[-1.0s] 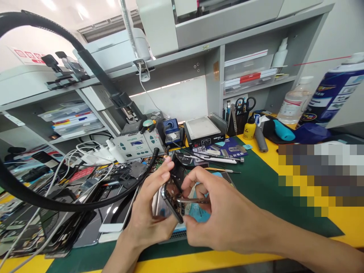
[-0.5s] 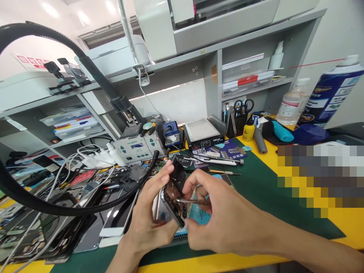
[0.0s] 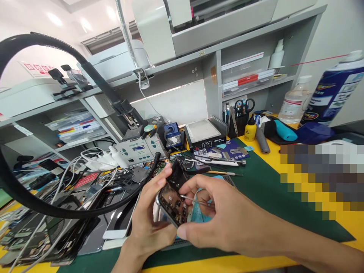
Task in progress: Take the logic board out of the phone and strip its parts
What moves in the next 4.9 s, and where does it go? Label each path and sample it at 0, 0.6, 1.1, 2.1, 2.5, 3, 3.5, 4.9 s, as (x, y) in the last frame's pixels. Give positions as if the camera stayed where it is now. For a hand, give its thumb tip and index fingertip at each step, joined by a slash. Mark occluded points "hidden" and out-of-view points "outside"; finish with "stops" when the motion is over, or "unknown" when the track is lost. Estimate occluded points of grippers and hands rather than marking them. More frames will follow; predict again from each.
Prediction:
perforated metal tweezers: (195, 200) (202, 195) (203, 195) (204, 195) (204, 195) (204, 196) (205, 194) (208, 189)
left hand: (184, 217)/(165, 182) (186, 217)/(164, 183) (190, 219)/(163, 183) (194, 227)/(164, 186) (194, 225)/(161, 186) (191, 225)/(162, 187) (191, 221)/(160, 186) unknown
right hand: (188, 228)/(184, 204) (187, 222)/(187, 207) (189, 222)/(189, 204) (187, 225)/(190, 209) (186, 226)/(191, 209) (189, 228)/(191, 214) (187, 231)/(190, 215) (184, 225)/(191, 211)

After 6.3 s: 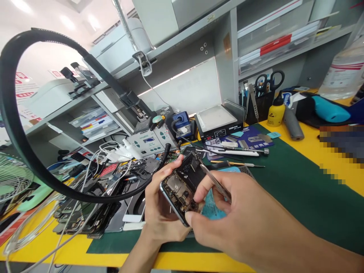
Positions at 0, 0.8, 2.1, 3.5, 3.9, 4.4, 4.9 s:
left hand: (203, 207)/(172, 174) (200, 210)/(167, 175) (198, 214)/(166, 176) (201, 211)/(168, 177) (201, 206)/(168, 171) (203, 211)/(166, 171) (200, 209)/(166, 173)
right hand: (190, 219)/(201, 206) (192, 219)/(201, 209) (192, 220)/(199, 210) (192, 221)/(201, 212) (194, 218)/(202, 206) (195, 213)/(204, 207) (194, 216)/(202, 208)

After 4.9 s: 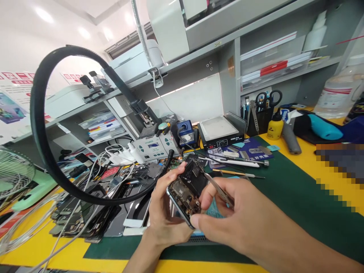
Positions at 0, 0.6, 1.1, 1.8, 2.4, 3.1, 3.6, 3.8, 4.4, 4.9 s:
opened black smartphone: (187, 192) (175, 215) (176, 206) (185, 206) (187, 201) (187, 204) (187, 205) (186, 205) (182, 207) (164, 209)
perforated metal tweezers: (221, 192) (255, 167) (231, 176) (224, 182) (225, 180) (220, 172) (217, 170) (216, 170) (215, 171) (237, 183)
left hand: (203, 215)/(175, 177) (149, 186)/(177, 174) (164, 180)/(186, 176) (190, 202)/(191, 175) (191, 198)/(191, 174) (191, 191)/(191, 178) (191, 189)/(192, 181) (191, 188)/(192, 180) (187, 189)/(191, 180) (146, 178)/(189, 183)
right hand: (199, 221)/(206, 214) (210, 177)/(217, 181) (200, 181)/(201, 170) (197, 193)/(195, 162) (197, 189)/(193, 161) (195, 184)/(192, 164) (195, 181)/(193, 171) (194, 181)/(195, 180) (190, 182)/(190, 168) (200, 184)/(188, 176)

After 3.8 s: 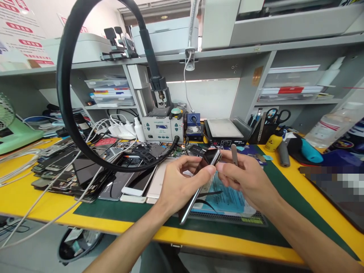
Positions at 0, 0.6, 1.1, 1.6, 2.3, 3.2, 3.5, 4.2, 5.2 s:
opened black smartphone: (201, 182) (197, 182) (187, 179) (190, 183) (191, 185) (198, 191) (200, 194) (187, 187) (200, 187)
perforated metal tweezers: (235, 158) (234, 159) (257, 170) (261, 166) (262, 164) (262, 162) (261, 162) (289, 158) (267, 167)
left hand: (215, 167)/(207, 163) (211, 167)/(206, 163) (170, 150)/(208, 163) (177, 153)/(214, 181) (181, 154)/(223, 186) (190, 169)/(222, 177) (197, 180)/(221, 176) (180, 152)/(221, 183) (189, 163)/(220, 175)
right hand: (213, 163)/(210, 164) (211, 163)/(207, 153) (225, 165)/(212, 157) (226, 160)/(214, 157) (223, 163)/(216, 162) (224, 164)/(219, 164) (224, 163)/(219, 162) (296, 127)/(262, 159) (226, 165)/(226, 176)

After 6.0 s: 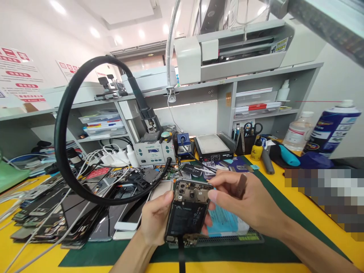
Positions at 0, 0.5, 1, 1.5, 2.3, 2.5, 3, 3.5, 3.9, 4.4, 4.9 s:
opened black smartphone: (188, 212) (188, 214) (190, 215) (191, 216) (193, 217) (191, 216) (186, 183) (171, 191) (165, 192) (167, 190) (163, 202)
perforated metal tweezers: (241, 187) (234, 176) (234, 176) (233, 178) (230, 180) (231, 177) (234, 199) (242, 171) (235, 180) (254, 170) (245, 210)
left hand: (178, 191)/(205, 186) (183, 184)/(213, 203) (185, 186)/(213, 201) (186, 185)/(212, 207) (193, 200)/(205, 192) (189, 194)/(204, 186) (197, 198)/(184, 165) (190, 193)/(179, 165) (179, 200)/(171, 168) (178, 207)/(167, 167) (171, 215)/(168, 178)
right hand: (206, 193)/(210, 200) (207, 183)/(217, 199) (207, 184)/(219, 200) (206, 184)/(218, 201) (205, 188)/(215, 203) (205, 184)/(219, 198) (209, 170)/(213, 182) (223, 160)/(221, 179) (216, 174)/(222, 197) (229, 178)/(228, 181) (218, 204)/(215, 205)

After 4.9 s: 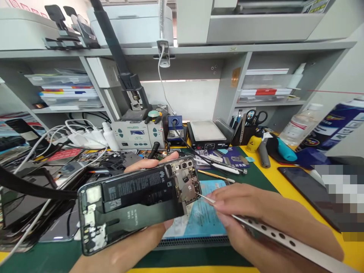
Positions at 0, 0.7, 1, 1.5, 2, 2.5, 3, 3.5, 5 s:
opened black smartphone: (141, 201) (148, 197) (149, 195) (148, 192) (148, 191) (140, 197) (139, 201) (142, 205) (150, 194)
perforated metal tweezers: (259, 227) (259, 239) (258, 241) (257, 239) (256, 239) (265, 235) (259, 222) (259, 226) (268, 232)
left hand: (151, 218)/(152, 168) (165, 175)/(174, 168) (187, 179)/(194, 172) (170, 211)/(155, 162) (172, 207)/(154, 159) (187, 206)/(158, 162) (151, 166)/(154, 165) (158, 168)/(161, 169) (171, 221)/(167, 167)
right hand: (217, 211)/(214, 215) (218, 223)/(209, 218) (218, 225)/(206, 217) (227, 225)/(211, 217) (228, 226)/(211, 217) (231, 220)/(214, 216) (225, 212)/(215, 208) (224, 222)/(219, 216) (232, 234)/(222, 229)

